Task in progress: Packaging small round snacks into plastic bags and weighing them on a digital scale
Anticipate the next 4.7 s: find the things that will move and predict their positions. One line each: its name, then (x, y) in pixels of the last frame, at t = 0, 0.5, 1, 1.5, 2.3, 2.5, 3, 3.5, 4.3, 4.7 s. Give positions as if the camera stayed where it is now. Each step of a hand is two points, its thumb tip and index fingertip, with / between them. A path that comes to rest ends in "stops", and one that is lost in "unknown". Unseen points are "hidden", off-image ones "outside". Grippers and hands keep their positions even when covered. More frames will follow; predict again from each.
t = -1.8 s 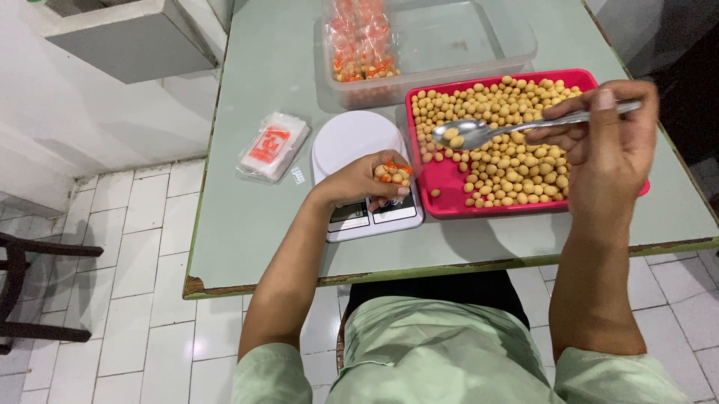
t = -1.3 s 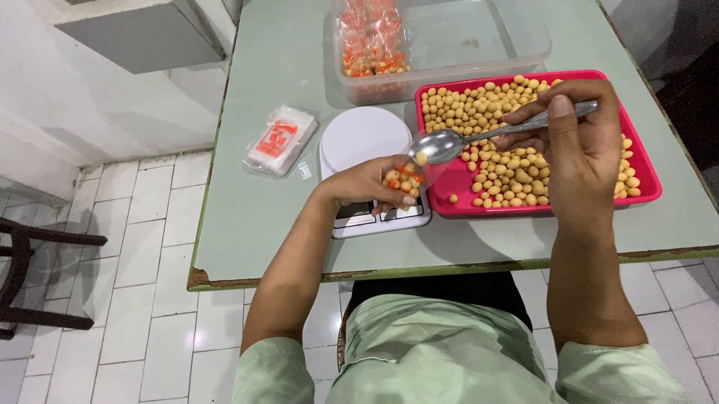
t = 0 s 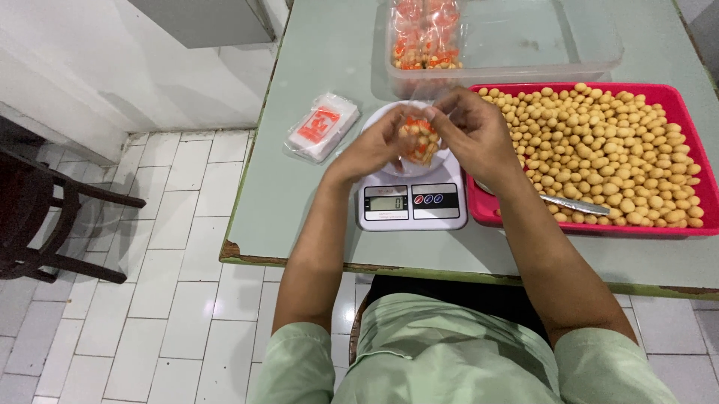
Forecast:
small clear snack bag with orange print: (419, 137) (419, 143) (419, 143) (419, 143) (415, 138) (437, 138) (466, 73) outside outside outside
left hand: (418, 139)/(423, 116) (351, 92)/(374, 82) (342, 89)/(372, 82) (342, 90)/(374, 82) (413, 118)/(409, 84) (427, 125)/(427, 119) (420, 100)/(413, 87) (425, 103)/(423, 94) (416, 99)/(416, 94) (406, 102)/(403, 91)
right hand: (427, 113)/(428, 116) (440, 107)/(447, 116) (444, 105)/(452, 112) (443, 107)/(449, 113) (433, 115)/(431, 107) (442, 112)/(439, 102) (479, 55)/(474, 46) outside outside outside

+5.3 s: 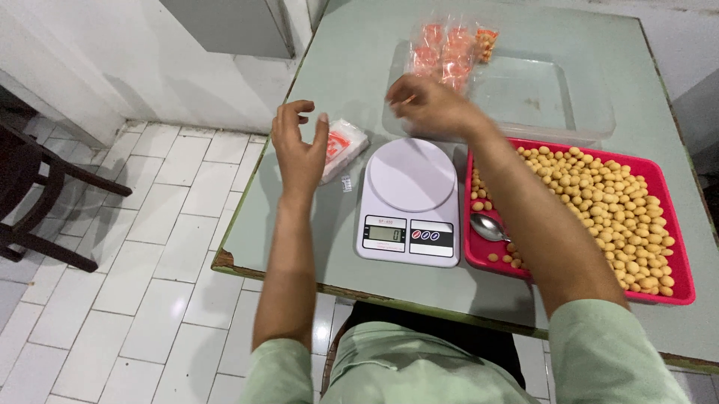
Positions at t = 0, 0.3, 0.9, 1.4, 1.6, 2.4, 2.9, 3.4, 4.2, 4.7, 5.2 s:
small clear snack bag with orange print: hidden (352, 140) (370, 108) (457, 155) (479, 171) (491, 199) (500, 191) (507, 201) (508, 192) (502, 198) (500, 194)
left hand: (322, 118)/(314, 108) (362, 170)/(333, 123) (361, 167)/(335, 122) (456, 143)/(459, 132) (479, 147)/(481, 144) (495, 176)/(482, 179) (485, 162)/(469, 141) (489, 201)/(509, 171) (486, 207)/(510, 169) (487, 200)/(512, 163) (483, 197)/(499, 167)
right hand: (395, 106)/(388, 102) (371, 118)/(369, 114) (382, 89)/(379, 93) (472, 143)/(459, 141) (513, 150)/(512, 128) (512, 186)/(506, 176) (531, 172)/(500, 168) (515, 184)/(485, 176) (496, 195)/(481, 194) (502, 185)/(480, 177) (508, 189)/(486, 182)

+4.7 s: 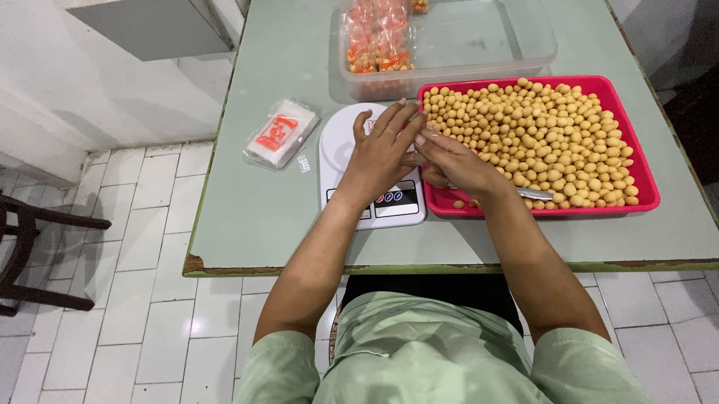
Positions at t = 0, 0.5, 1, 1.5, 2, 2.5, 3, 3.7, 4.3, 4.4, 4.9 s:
metal spoon: (518, 191) (518, 191) (518, 191) (491, 185) (490, 171) (479, 152) (505, 138) (530, 144) (500, 118) (518, 111) (502, 189)
small clear snack bag with orange print: (413, 149) (411, 146) (405, 135) (415, 150) (415, 154) (416, 150) (417, 145) (423, 147) (420, 147) (417, 144) (414, 140)
left hand: (414, 158)/(425, 117) (410, 157)/(416, 124) (410, 146)/(411, 117) (437, 161)/(427, 130) (436, 161)/(426, 131) (432, 157)/(423, 128) (427, 160)/(423, 124) (439, 162)/(431, 131) (427, 168)/(425, 126) (426, 163)/(421, 125) (427, 155)/(415, 118)
right hand: (416, 138)/(398, 135) (420, 141)/(402, 139) (491, 134)/(481, 120) (515, 198)/(514, 185) (497, 164)/(494, 158) (500, 150)/(495, 148) (542, 137)/(538, 135) (573, 134)/(568, 133) (501, 114)/(489, 106) (538, 111)/(531, 95) (538, 154)/(537, 167)

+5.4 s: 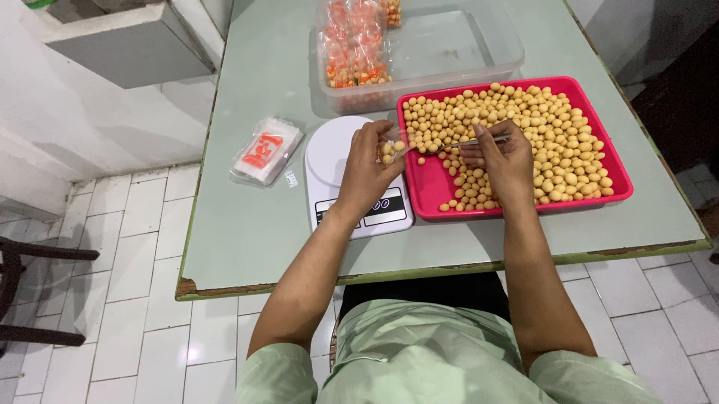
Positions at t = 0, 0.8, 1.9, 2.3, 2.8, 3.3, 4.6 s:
metal spoon: (461, 143) (494, 138) (509, 150) (492, 147) (457, 125) (495, 109) hidden
small clear snack bag with orange print: (393, 148) (391, 151) (399, 158) (402, 161) (403, 153) (377, 141) (388, 180)
left hand: (403, 163)/(391, 126) (401, 165)/(389, 128) (409, 170)/(400, 135) (412, 180)/(409, 136) (407, 174)/(399, 131) (397, 142)/(378, 120) (386, 157)/(416, 147)
right hand: (480, 124)/(484, 134) (532, 117)/(531, 127) (552, 123)/(554, 130) (526, 121)/(525, 132) (480, 90)/(480, 100) (544, 92)/(541, 97) (401, 155)/(396, 147)

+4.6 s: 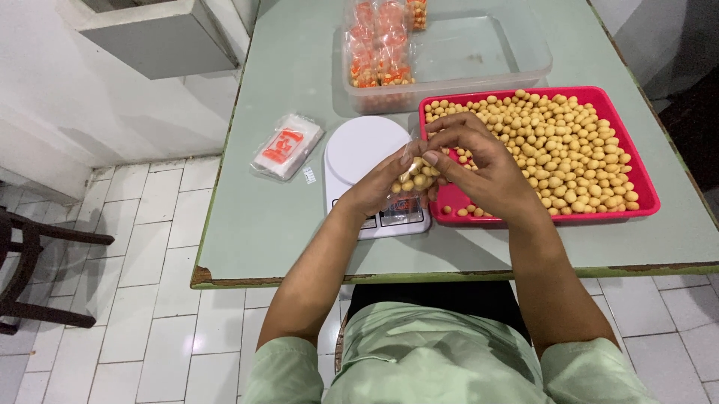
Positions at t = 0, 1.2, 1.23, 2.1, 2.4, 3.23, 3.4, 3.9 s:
metal spoon: hidden (480, 187) (480, 187) (480, 187) (480, 187) (491, 167) (500, 154) (516, 188)
small clear snack bag with orange print: (413, 180) (418, 172) (418, 172) (423, 151) (429, 150) (414, 140) (416, 138) (420, 142)
left hand: (412, 157)/(442, 149) (386, 154)/(443, 162) (391, 167)/(439, 162) (437, 171)/(420, 130) (437, 157)/(436, 142) (424, 143)/(423, 131) (427, 143)/(426, 130) (430, 147)/(428, 134)
right hand: (430, 155)/(425, 147) (437, 137)/(436, 130) (438, 133)/(436, 127) (438, 140)/(435, 131) (454, 132)/(432, 118) (506, 174)/(513, 176) (520, 146)/(519, 148) (540, 181)/(541, 174)

